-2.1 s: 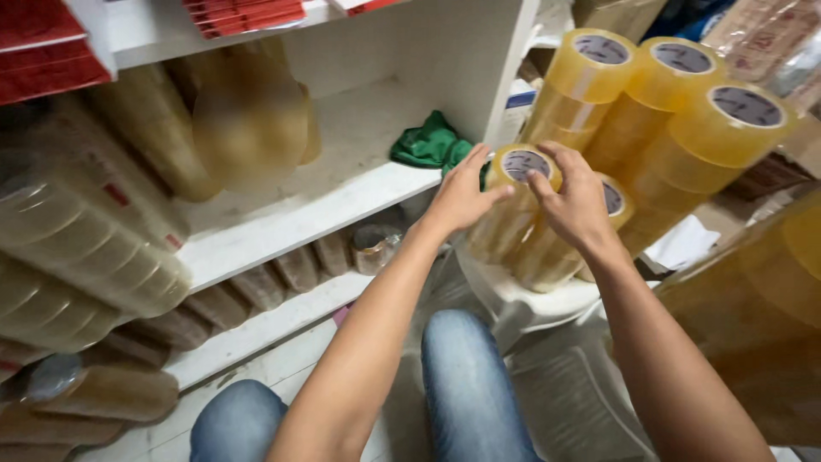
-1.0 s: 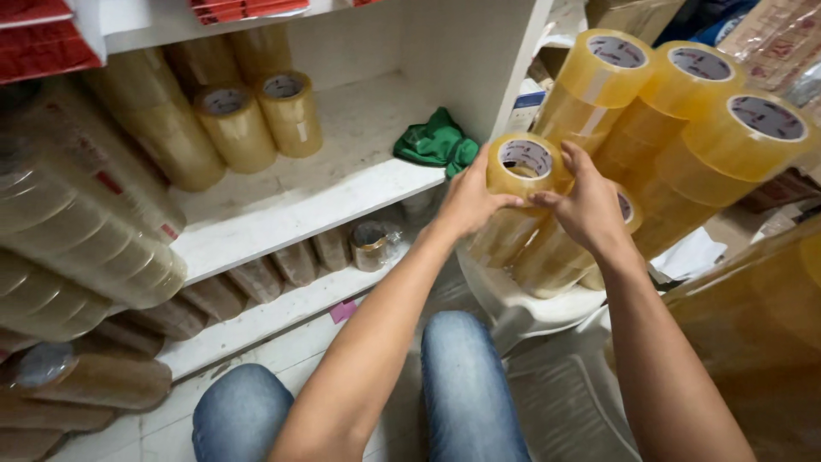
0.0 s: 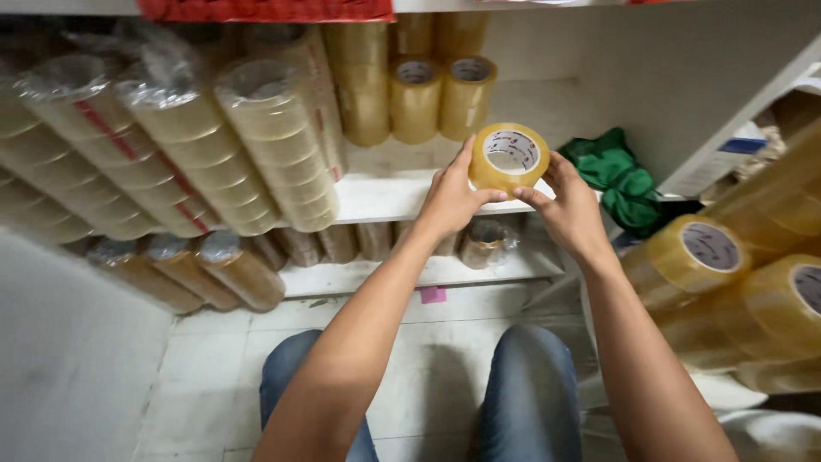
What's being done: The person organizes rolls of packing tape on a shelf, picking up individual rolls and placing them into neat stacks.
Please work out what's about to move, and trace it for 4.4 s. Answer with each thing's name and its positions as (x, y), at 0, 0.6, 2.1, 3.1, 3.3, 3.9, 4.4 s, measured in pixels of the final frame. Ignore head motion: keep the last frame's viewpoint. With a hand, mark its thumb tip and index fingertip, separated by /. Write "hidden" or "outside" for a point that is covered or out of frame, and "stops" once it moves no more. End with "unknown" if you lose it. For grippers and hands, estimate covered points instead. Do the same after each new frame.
yellowish clear tape roll: (509, 158) (430, 141) (419, 67) stops
left hand: (506, 199)/(472, 138) (430, 179)/(396, 124) (423, 93)/(402, 79) (412, 91)/(391, 75) (412, 90)/(391, 73) (407, 100)/(397, 74) (442, 138)/(443, 127)
right hand: (505, 187)/(542, 148) (431, 169)/(464, 133) (430, 86)/(433, 66) (435, 72)/(434, 75) (434, 73)/(434, 76) (440, 86)/(439, 71) (486, 127)/(483, 110)

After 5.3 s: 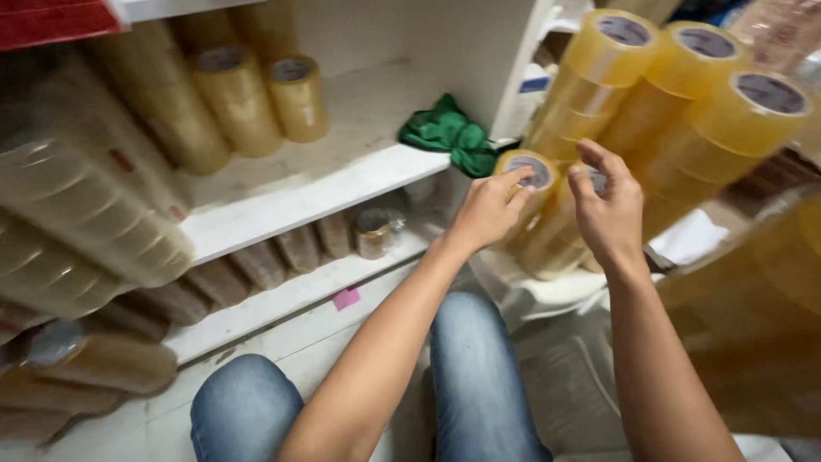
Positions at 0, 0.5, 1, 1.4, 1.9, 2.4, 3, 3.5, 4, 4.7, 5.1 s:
yellowish clear tape roll: (588, 186) (588, 186) (602, 187) (600, 170) (511, 145) (402, 150) (319, 149) (302, 116) (287, 79) (277, 63) (272, 56)
left hand: (528, 188)/(536, 173) (584, 213)/(568, 164) (582, 214)/(566, 164) (584, 204)/(567, 151) (498, 179)/(473, 127) (401, 183)/(369, 139) (329, 183)/(292, 144) (313, 150)/(280, 118) (301, 112)/(268, 84) (293, 92)/(278, 90) (290, 82)/(281, 90)
right hand: (575, 171)/(579, 143) (599, 215)/(648, 184) (581, 207)/(628, 189) (584, 195)/(629, 171) (503, 175)/(542, 140) (406, 179)/(438, 141) (330, 179)/(358, 138) (314, 144)/(345, 110) (296, 106)/(319, 73) (299, 84)/(296, 60) (297, 75)/(293, 54)

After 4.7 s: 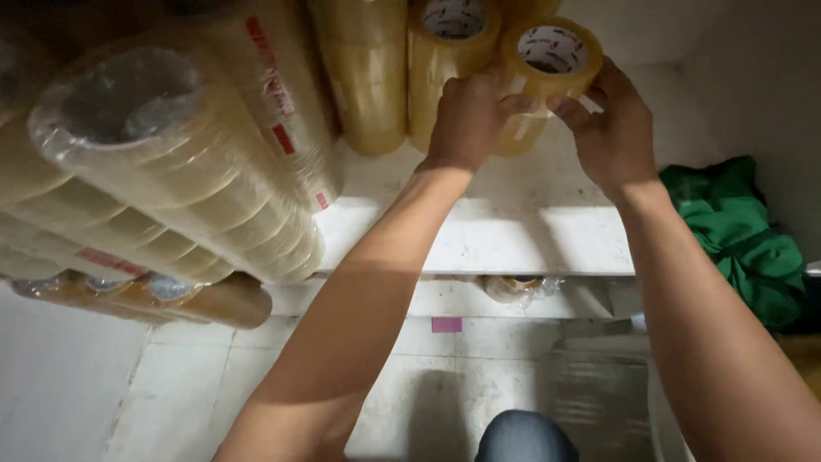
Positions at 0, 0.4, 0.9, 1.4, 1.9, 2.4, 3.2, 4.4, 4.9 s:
yellowish clear tape roll: (549, 60) (545, 41) stops
left hand: (537, 102)/(512, 89) (537, 82)/(513, 88) (541, 66)/(511, 43) (537, 70)/(518, 52) (543, 71)/(513, 81) (519, 114)/(507, 77) (534, 210)/(531, 169) outside outside
right hand: (556, 97)/(572, 54) (554, 76)/(565, 38) (553, 63)/(558, 25) (552, 64)/(549, 48) (553, 71)/(552, 49) (553, 77)/(559, 58) (605, 232)/(634, 175) outside outside

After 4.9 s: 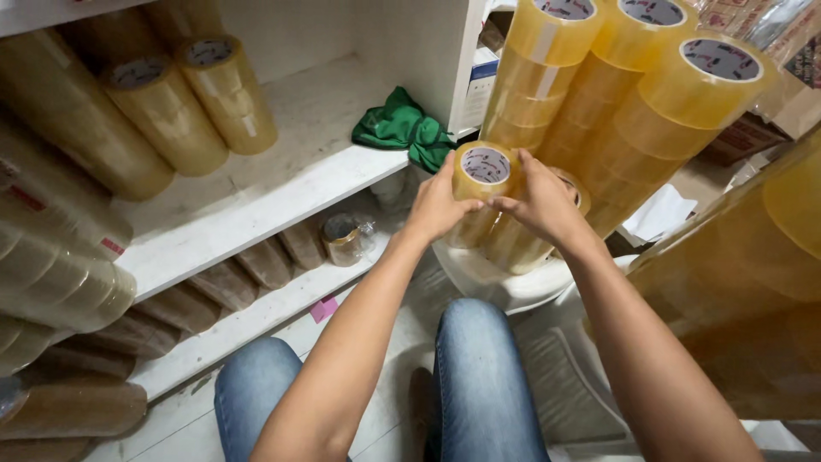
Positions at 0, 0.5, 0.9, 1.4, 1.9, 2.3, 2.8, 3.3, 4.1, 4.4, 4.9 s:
yellowish clear tape roll: (484, 172) (482, 172) (476, 162) (422, 153) (309, 181) (212, 212) (166, 200) (165, 161) (136, 89) (130, 81) (136, 73)
left hand: (481, 210)/(450, 154) (479, 206)/(447, 152) (472, 196)/(441, 143) (418, 192)/(380, 133) (309, 226)/(257, 173) (216, 260)/(149, 216) (173, 248)/(105, 208) (177, 200)/(115, 161) (157, 126)/(96, 79) (146, 109)/(97, 91) (131, 88)/(107, 84)
right hand: (492, 203)/(521, 150) (489, 203)/(518, 141) (476, 192)/(515, 123) (422, 191)/(485, 121) (305, 215)/(337, 162) (215, 253)/(242, 188) (163, 241)/(195, 178) (155, 194)/(185, 140) (149, 114)/(151, 77) (151, 96)/(151, 75) (158, 79)/(153, 64)

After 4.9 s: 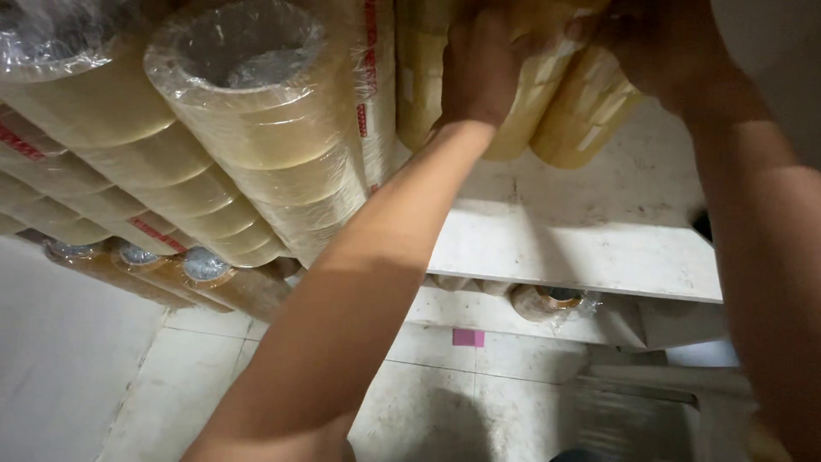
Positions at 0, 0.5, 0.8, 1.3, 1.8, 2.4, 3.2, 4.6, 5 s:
yellowish clear tape roll: (552, 13) (550, 15) (548, 23) (556, 17) hidden hidden outside stops
left hand: (543, 33)/(510, 13) (552, 36)/(522, 30) (546, 37)/(537, 44) (547, 32)/(535, 55) (519, 34)/(521, 31) (528, 27)/(525, 49) (555, 83)/(528, 80) outside outside
right hand: (572, 34)/(583, 10) (577, 31)/(582, 23) (591, 31)/(578, 28) (566, 40)/(576, 28) (570, 45)/(592, 41) (598, 27)/(605, 23) (621, 71)/outside outside outside

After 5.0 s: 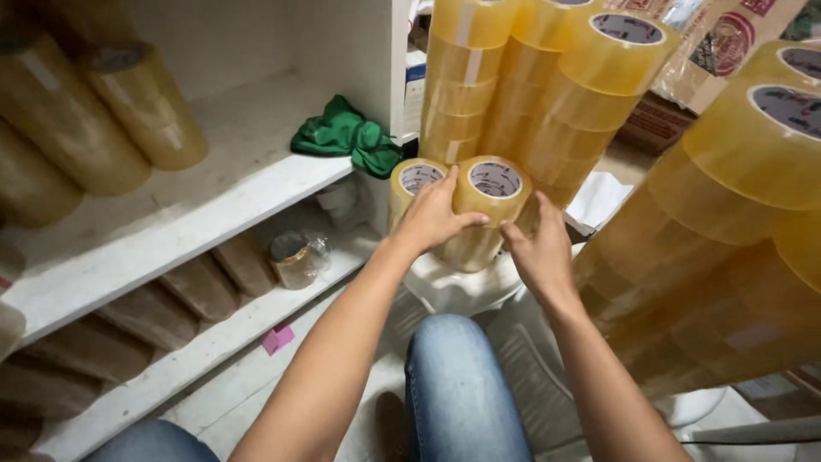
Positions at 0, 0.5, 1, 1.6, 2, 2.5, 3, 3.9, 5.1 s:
yellowish clear tape roll: (493, 189) (490, 188) (486, 170) (365, 161) (242, 172) (141, 189) (111, 144) (93, 67) (93, 55)
left hand: (489, 221)/(453, 167) (480, 222)/(454, 166) (473, 203)/(447, 149) (369, 199)/(327, 140) (257, 215)/(204, 163) (168, 230)/(102, 186) (138, 183)/(72, 146) (122, 102)/(73, 62) (111, 73)/(84, 71)
right hand: (502, 225)/(535, 191) (488, 219)/(518, 192) (481, 203)/(514, 169) (381, 198)/(405, 160) (273, 210)/(298, 169) (185, 220)/(209, 173) (163, 174)/(190, 137) (138, 94)/(143, 74) (140, 66)/(126, 52)

